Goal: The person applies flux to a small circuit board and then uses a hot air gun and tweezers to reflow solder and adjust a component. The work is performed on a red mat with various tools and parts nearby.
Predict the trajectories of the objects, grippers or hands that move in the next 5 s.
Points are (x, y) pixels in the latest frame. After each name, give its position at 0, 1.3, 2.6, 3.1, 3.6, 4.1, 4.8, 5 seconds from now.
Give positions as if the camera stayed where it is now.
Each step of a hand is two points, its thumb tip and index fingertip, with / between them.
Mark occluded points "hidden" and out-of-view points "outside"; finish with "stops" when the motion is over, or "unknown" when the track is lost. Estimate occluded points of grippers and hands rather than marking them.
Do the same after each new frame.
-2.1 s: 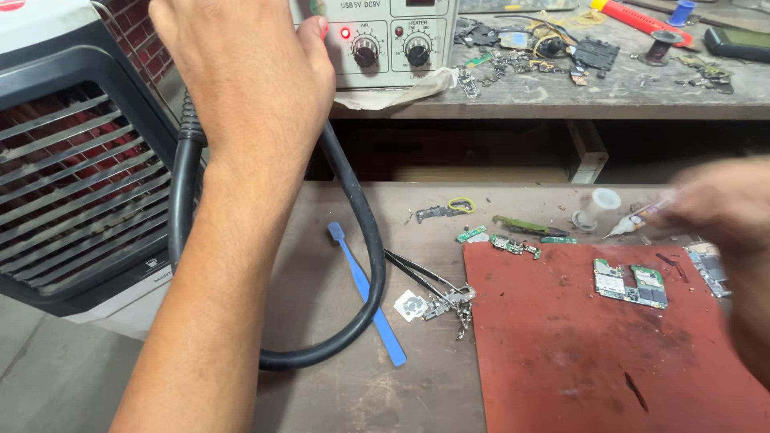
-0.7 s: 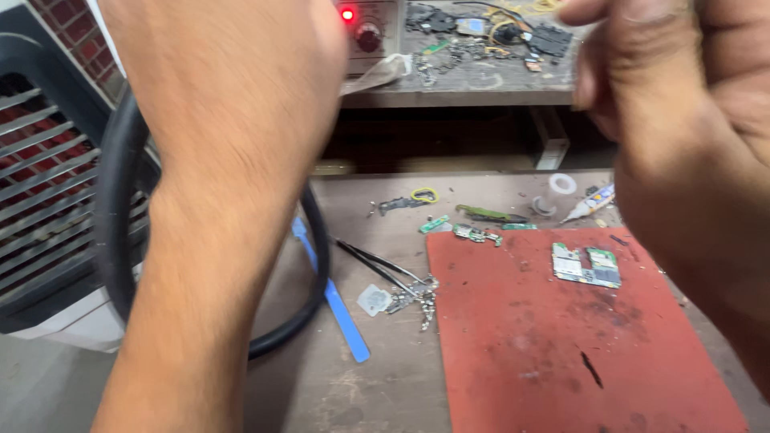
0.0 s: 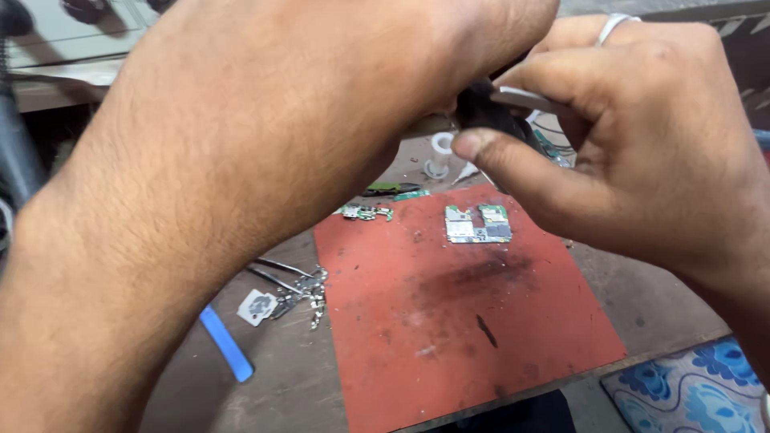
black hot air gun: (484, 106) (515, 112) (533, 122) (530, 120) (513, 113) (523, 120) (536, 118) (534, 119)
curved silver tweezers: (529, 101) (696, 202) (655, 253) (663, 250) (631, 259) (624, 245) (649, 263) (631, 242)
small green U-shaped circuit board: (478, 226) (478, 226) (478, 226) (555, 236) (550, 238) stops
left hand: (410, 57)/(448, 35) (534, 144)/(433, 7) (550, 157)/(457, 27) (548, 154)/(466, 18) (536, 134)/(441, 6) (540, 150)/(451, 16) (559, 142)/(459, 23) (560, 139)/(454, 24)
right hand: (473, 141)/(487, 97) (700, 189)/(662, 192) (634, 258)/(641, 247) (647, 248)/(649, 244) (610, 266)/(619, 258) (610, 248)/(613, 244) (641, 277)/(639, 252) (624, 252)/(627, 234)

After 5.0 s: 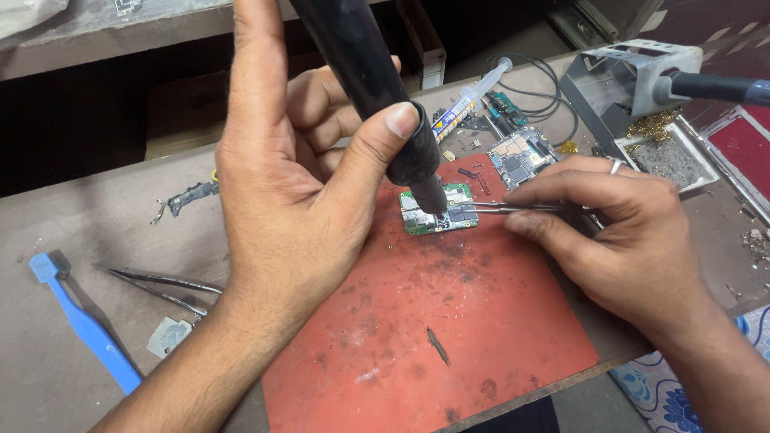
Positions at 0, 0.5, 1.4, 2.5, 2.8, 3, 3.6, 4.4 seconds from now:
black hot air gun: (372, 87) (373, 86) (362, 93) (357, 86) (365, 82) (376, 76) (362, 79) (356, 78)
curved silver tweezers: (520, 208) (512, 199) (513, 204) (513, 204) (515, 204) (510, 204) (510, 207) (508, 197)
right hand: (514, 220)/(515, 201) (527, 206)/(523, 187) (522, 210)/(517, 192) (526, 213)/(516, 195) (526, 213)/(519, 195) (519, 213)/(516, 192) (513, 214)/(511, 196) (512, 207)/(514, 191)

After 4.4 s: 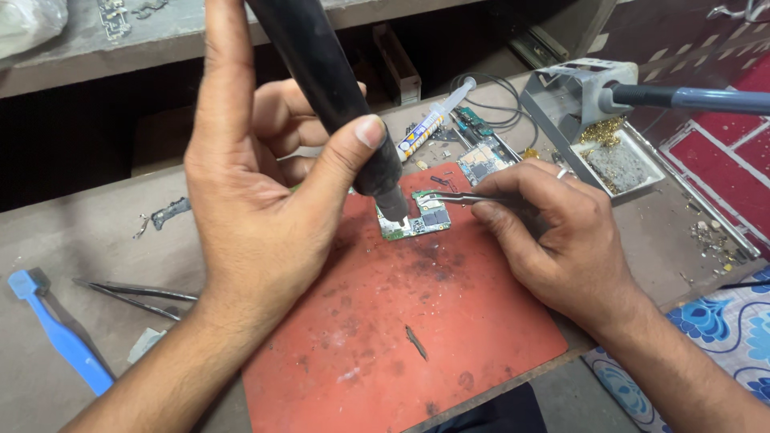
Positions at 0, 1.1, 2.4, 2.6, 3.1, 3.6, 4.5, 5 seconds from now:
black hot air gun: (331, 91) (337, 93) (343, 109) (333, 107) (338, 103) (328, 105) stops
left hand: (371, 126)/outside (380, 135)/outside (374, 142)/(251, 8) (369, 139)/(240, 4) (376, 142)/(253, 8) (364, 140)/(247, 7) (369, 139)/(246, 3) (371, 138)/outside

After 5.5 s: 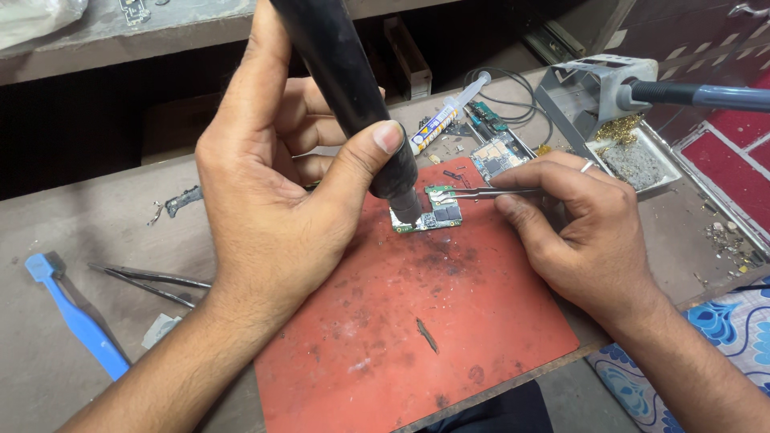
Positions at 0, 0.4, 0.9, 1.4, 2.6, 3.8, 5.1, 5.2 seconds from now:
left hand: (385, 128)/outside (392, 132)/outside (396, 130)/outside (401, 137)/outside (390, 136)/(284, 0) (386, 131)/outside (392, 135)/outside (383, 128)/outside

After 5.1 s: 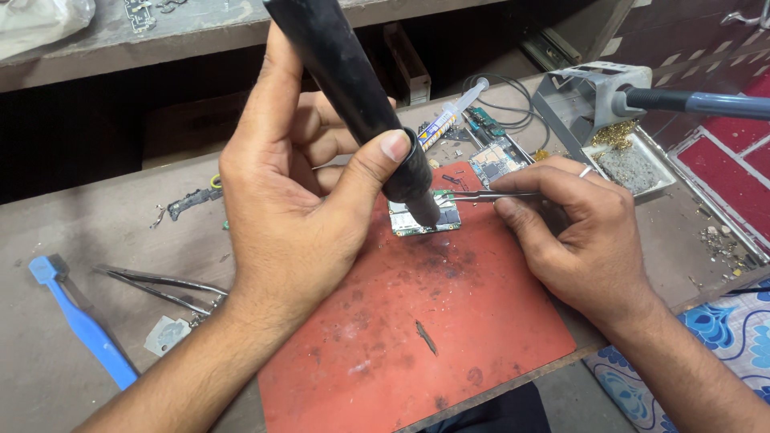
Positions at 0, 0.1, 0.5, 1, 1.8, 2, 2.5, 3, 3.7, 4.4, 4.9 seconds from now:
black hot air gun: (357, 94) (351, 91) (360, 91) (335, 92) (347, 93) (356, 93) (346, 92) (349, 93) (340, 92) (346, 93) (339, 89)
curved silver tweezers: (497, 195) (497, 195) (497, 194) (497, 194) (508, 185) (521, 183) (524, 184) (509, 188) (514, 186) (510, 195) (524, 181)
left hand: (393, 138)/(286, 2) (384, 131)/(278, 1) (391, 133)/outside (370, 129)/outside (384, 130)/outside (389, 138)/outside (384, 130)/outside (387, 134)/outside (373, 130)/outside (380, 131)/outside (372, 123)/outside
right hand: (506, 202)/(498, 187) (505, 202)/(499, 187) (506, 200)/(501, 185) (505, 201)/(500, 186) (515, 192)/(510, 179) (527, 189)/(523, 177) (530, 185)/(526, 174) (514, 195)/(510, 182) (519, 192)/(517, 179) (521, 202)/(516, 191) (529, 185)/(527, 172)

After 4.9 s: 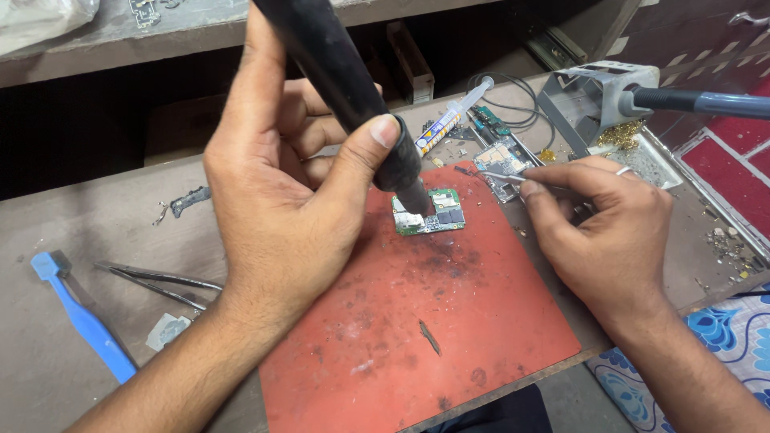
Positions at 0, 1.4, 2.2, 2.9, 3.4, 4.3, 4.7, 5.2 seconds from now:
curved silver tweezers: (529, 180) (547, 190) (539, 196) (557, 196) (546, 207) (569, 192) (554, 180) (534, 181)
left hand: (378, 121)/outside (385, 123)/outside (386, 127)/outside stops
right hand: (534, 185)/(533, 172) (552, 191)/(543, 183) (547, 197)/(543, 191) (565, 195)/(560, 187) (560, 204)/(559, 198) (582, 187)/(578, 181) (557, 176)/(554, 162) (540, 182)/(536, 172)

